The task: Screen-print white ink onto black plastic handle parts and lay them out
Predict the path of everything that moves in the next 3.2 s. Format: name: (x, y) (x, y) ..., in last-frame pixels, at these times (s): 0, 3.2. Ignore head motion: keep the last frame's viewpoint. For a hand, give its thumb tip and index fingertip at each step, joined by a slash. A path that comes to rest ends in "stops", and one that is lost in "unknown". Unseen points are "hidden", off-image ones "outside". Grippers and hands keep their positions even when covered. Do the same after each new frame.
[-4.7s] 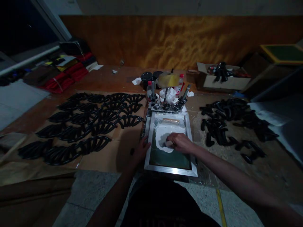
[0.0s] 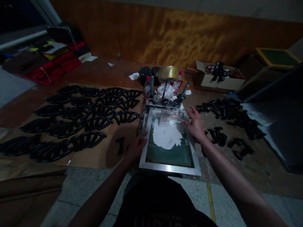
right hand: (183, 119)/(186, 111) (192, 126)/(188, 121)

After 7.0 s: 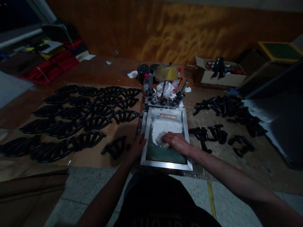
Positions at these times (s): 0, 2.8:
small ink squeegee: (164, 140) (170, 93)
left hand: (146, 139)/(145, 134) (139, 127)/(145, 127)

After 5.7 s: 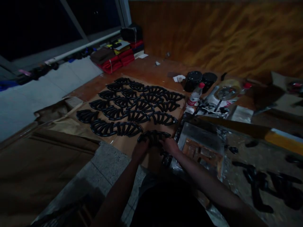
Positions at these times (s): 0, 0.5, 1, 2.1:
aluminium screen-printing frame: (251, 129) (251, 129) (251, 129) (226, 171)
nested bunch of black handles: (154, 137) (157, 132) (162, 136) (162, 136)
right hand: (160, 140)/(163, 142) (161, 138)/(162, 135) (244, 164)/(241, 164) (253, 161)/(246, 161)

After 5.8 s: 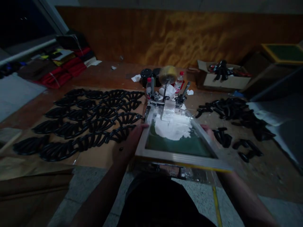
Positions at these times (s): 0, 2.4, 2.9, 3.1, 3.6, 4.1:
aluminium screen-printing frame: (175, 134) (185, 108) (185, 108) (187, 105) (168, 139) (168, 139)
small ink squeegee: (169, 110) (169, 110) (169, 110) (169, 110) (166, 119) (166, 139)
black plastic handle: hidden (203, 139) (162, 137) (161, 137) hidden hidden
right hand: (197, 125)/(193, 126) (204, 136)/(201, 135) (164, 140)/(160, 138) (165, 142)/(161, 138) (174, 120)/(174, 111) (170, 143)/(165, 143)

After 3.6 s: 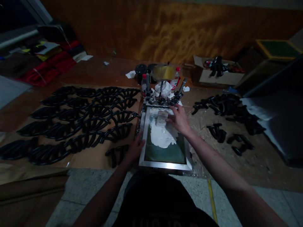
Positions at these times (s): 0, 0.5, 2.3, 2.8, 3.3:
aluminium screen-printing frame: (165, 137) (166, 137) (187, 104) (187, 104) (173, 133)
small ink squeegee: (163, 117) (164, 138) (165, 91) stops
black plastic handle: (205, 148) (205, 148) (196, 135) (157, 136) hidden
left hand: (145, 140)/(142, 133) (145, 139)/(144, 135) (111, 160)/(112, 156) (125, 134)/(123, 134) (139, 122)/(145, 124)
right hand: (171, 118)/(171, 109) (167, 141)/(162, 141) (194, 137)/(193, 132) (163, 141)/(157, 136) (192, 122)/(190, 121)

